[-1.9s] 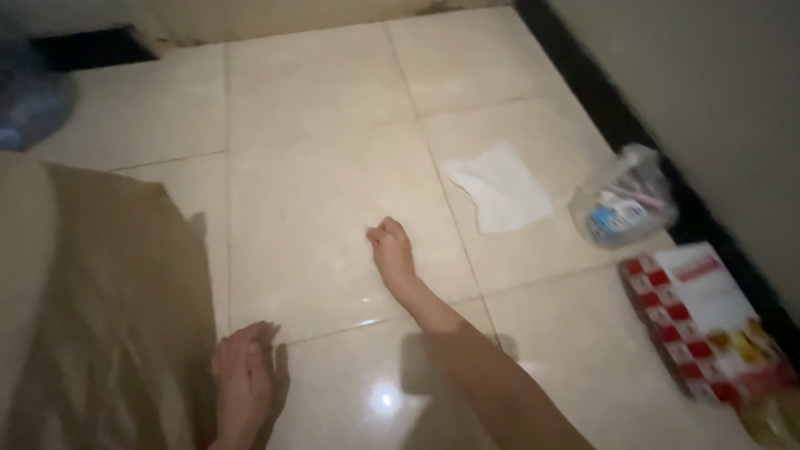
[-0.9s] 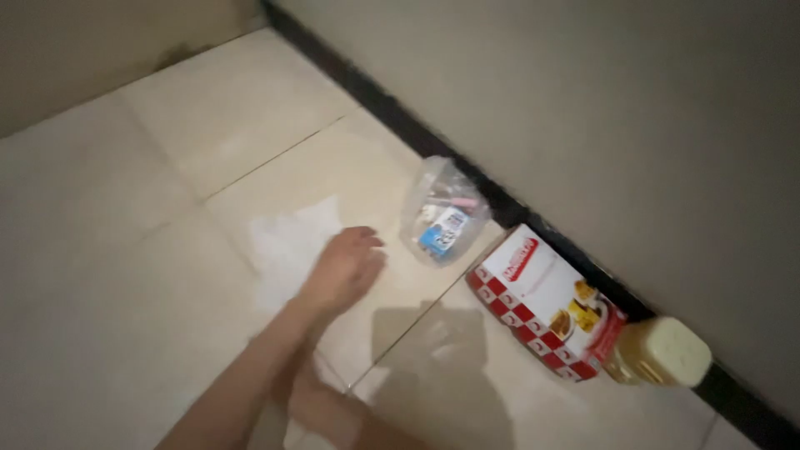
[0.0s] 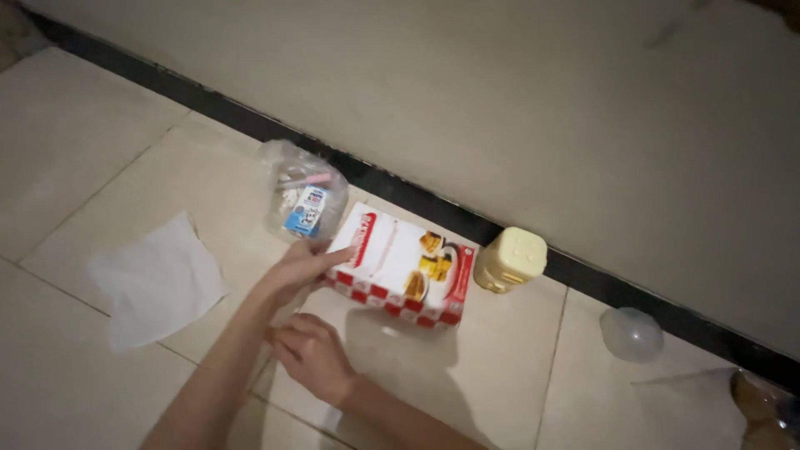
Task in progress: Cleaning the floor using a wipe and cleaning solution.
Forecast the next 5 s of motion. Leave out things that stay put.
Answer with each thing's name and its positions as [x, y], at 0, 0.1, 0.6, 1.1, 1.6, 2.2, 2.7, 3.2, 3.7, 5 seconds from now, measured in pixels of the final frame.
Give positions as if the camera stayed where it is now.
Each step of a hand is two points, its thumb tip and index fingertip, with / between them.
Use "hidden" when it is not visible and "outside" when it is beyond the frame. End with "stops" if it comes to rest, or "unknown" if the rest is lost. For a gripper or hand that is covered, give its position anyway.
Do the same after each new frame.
red and white checkered food box: [401, 265] [408, 281] [578, 363] [597, 324] stops
small crumpled white wipe: hidden hidden hidden hidden hidden hidden hidden [465, 315] [464, 279] [462, 272]
left hand: [355, 250]/[352, 255] [356, 268]/[352, 267] [540, 330]/[509, 306] [499, 274]/[486, 279] [413, 264]/[405, 248] [337, 270]/[330, 255] [281, 273]/[275, 263] [254, 283]/[244, 272] [265, 269]/[259, 251] [241, 261]/[237, 256]
right hand: [278, 347]/[271, 339] [277, 356]/[270, 349] [407, 353]/[409, 346] [494, 311]/[492, 293] [462, 304]/[460, 297] [360, 334]/[358, 329] [426, 334]/[426, 334] [476, 332]/[471, 318] [466, 293]/[466, 292] [467, 274]/[468, 276]

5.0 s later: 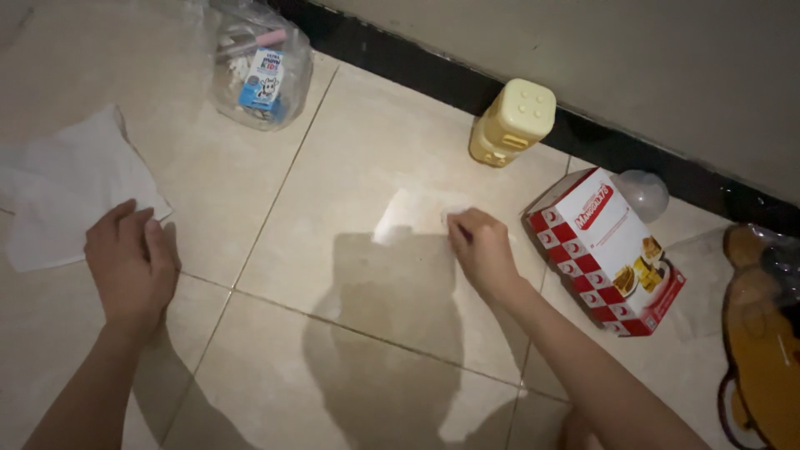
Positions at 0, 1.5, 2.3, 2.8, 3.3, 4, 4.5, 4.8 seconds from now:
large white tissue sheet: [72, 185] [72, 185] [72, 185] [62, 182] [19, 111] [392, 189] [378, 200] [378, 200]
clear plastic bag of trash: [259, 67] [259, 67] [259, 67] [259, 67] [259, 67] [259, 67] [259, 67] [220, 62]
small crumpled white wipe: [450, 215] [455, 207] hidden hidden hidden hidden [311, 129] [295, 77]
left hand: [155, 228]/[151, 219] [148, 226]/[138, 217] [142, 225]/[133, 217] [139, 222]/[125, 205] [19, 139]/[15, 127] [419, 226]/[436, 210] [226, 118]/[169, 80] [274, 101]/[218, 66]
right hand: [456, 217]/[458, 219] [457, 206]/[459, 206] [400, 304]/[408, 256] [303, 343]/[327, 288] [214, 299]/[201, 286] [152, 369]/[128, 365] [311, 131]/[312, 122] [310, 87]/[303, 76]

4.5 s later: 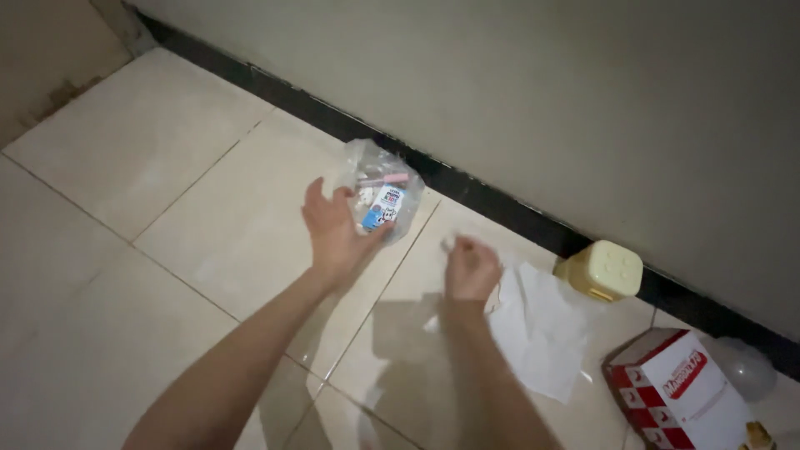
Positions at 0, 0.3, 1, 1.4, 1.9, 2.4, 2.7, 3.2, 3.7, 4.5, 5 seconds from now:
clear plastic bag of trash: [382, 191] [397, 182] [275, 223] [199, 248] [160, 295] [74, 356] [58, 389] [49, 379] outside outside outside
small crumpled white wipe: [449, 244] [439, 198] [379, 233] [338, 297] [407, 252] [449, 187] [439, 172] hidden hidden hidden hidden
left hand: [394, 226]/[361, 191] [426, 216]/[390, 182] [258, 192]/[252, 186] [151, 213]/[143, 209] [94, 264]/[86, 256] outside outside outside outside outside outside
right hand: [450, 246]/[451, 238] [450, 208]/[447, 198] [371, 263]/[377, 243] [352, 291]/[344, 278] [420, 255]/[418, 254] [453, 193]/[450, 196] [439, 178]/[439, 183] [310, 283]/[314, 280] [368, 174]/[368, 181] [297, 167]/[304, 170] [285, 150]/[286, 164]

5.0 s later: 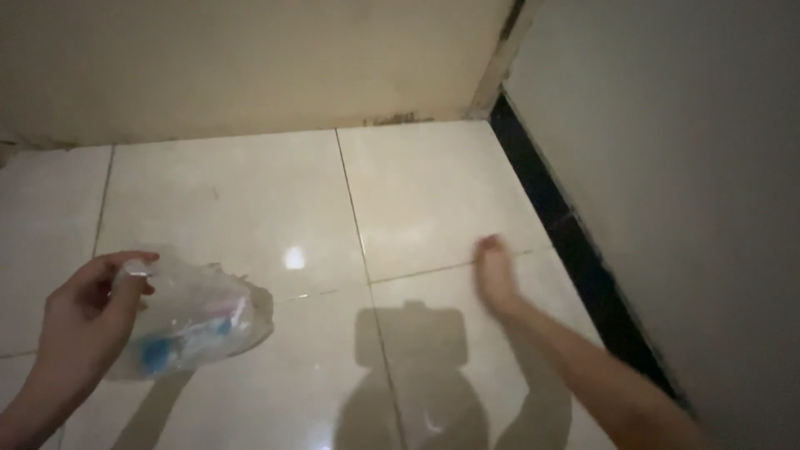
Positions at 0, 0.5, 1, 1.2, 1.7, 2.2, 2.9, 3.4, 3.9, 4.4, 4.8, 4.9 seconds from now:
clear plastic bag of trash: [190, 319] [212, 230] [138, 220] [131, 229] [108, 234] [100, 248] [33, 243] [55, 242] [141, 240] [176, 244] [186, 251] [193, 250]
small crumpled white wipe: hidden hidden hidden hidden hidden hidden [198, 333] [113, 383] hidden hidden hidden hidden
left hand: [134, 275]/[149, 264] [148, 203]/[155, 195] [71, 201]/[75, 188] [43, 209]/[47, 199] [30, 229]/[28, 213] outside outside outside [65, 204]/[76, 201] [113, 202]/[121, 203] [131, 208]/[142, 210] [134, 212]/[142, 212]
right hand: [485, 245]/[476, 255] [363, 269]/[363, 270] [310, 183]/[315, 187] [269, 275]/[266, 274] [254, 100]/[254, 101] [219, 254]/[211, 257] [204, 322]/[206, 321] [121, 388]/[126, 386] [248, 387]/[259, 394] [335, 329]/[328, 323] [375, 418]/[385, 420] [359, 359]/[362, 366]

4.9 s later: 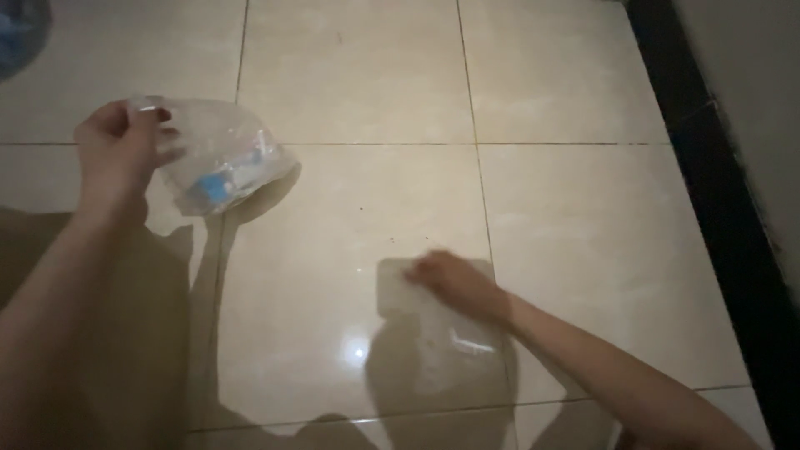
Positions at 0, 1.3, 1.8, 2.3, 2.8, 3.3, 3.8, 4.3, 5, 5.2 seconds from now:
clear plastic bag of trash: [225, 157] [282, 176] [243, 180] [201, 208] [162, 250] [129, 254] [131, 295] [143, 325] stops
small crumpled white wipe: hidden [412, 220] [429, 191] [450, 155] [412, 180] [351, 159] [289, 137] [285, 220] [278, 239] [278, 243]
left hand: [150, 108]/[159, 110] [238, 137]/[246, 138] [184, 151]/[195, 151] [125, 200]/[136, 199] [99, 256]/[100, 256] [85, 287]/[60, 283] [129, 328]/[103, 327] [124, 372]/[105, 364] [129, 374]/[114, 365] [126, 376]/[112, 366]
right hand: [414, 281]/[416, 287] [653, 364]/[651, 382] [573, 303]/[578, 303] [447, 155]/[447, 165] [410, 172]/[415, 191] [284, 198]/[292, 209] [294, 139]/[293, 138] [275, 212]/[288, 215] [273, 239]/[273, 235] [273, 245]/[274, 237]

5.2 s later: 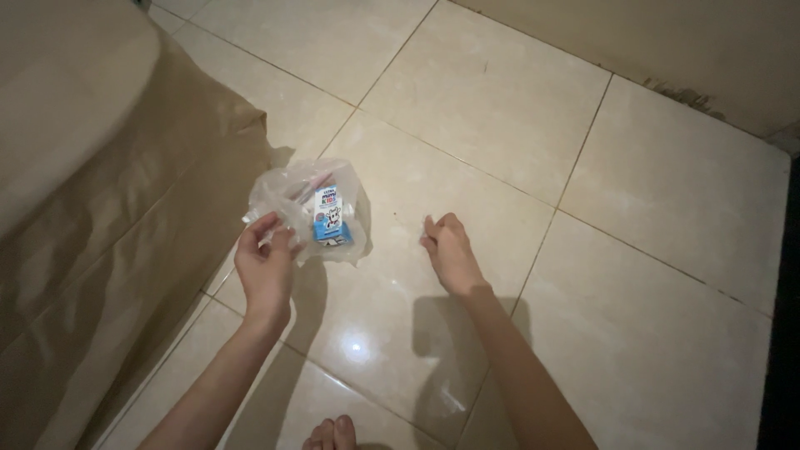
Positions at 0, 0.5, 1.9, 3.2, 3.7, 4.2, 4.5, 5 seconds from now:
clear plastic bag of trash: [312, 209] [307, 214] [285, 219] [309, 206] [323, 234] [335, 237] [343, 224] [275, 205]
small crumpled white wipe: [425, 235] [410, 229] hidden [323, 162] [364, 202] [345, 199] [349, 176] [418, 209]
left hand: [282, 231]/[277, 218] [277, 231]/[274, 219] [249, 210]/[214, 170] [242, 180]/[241, 133] [276, 226]/[252, 174] [296, 242]/[252, 170] [312, 249]/[277, 181] [262, 207]/[247, 176]
right hand: [422, 233]/[426, 229] [414, 229]/[416, 227] [297, 195]/[303, 191] [325, 158]/[325, 157] [353, 215]/[351, 210] [344, 198]/[347, 199] [359, 192]/[356, 188] [427, 205]/[425, 207]

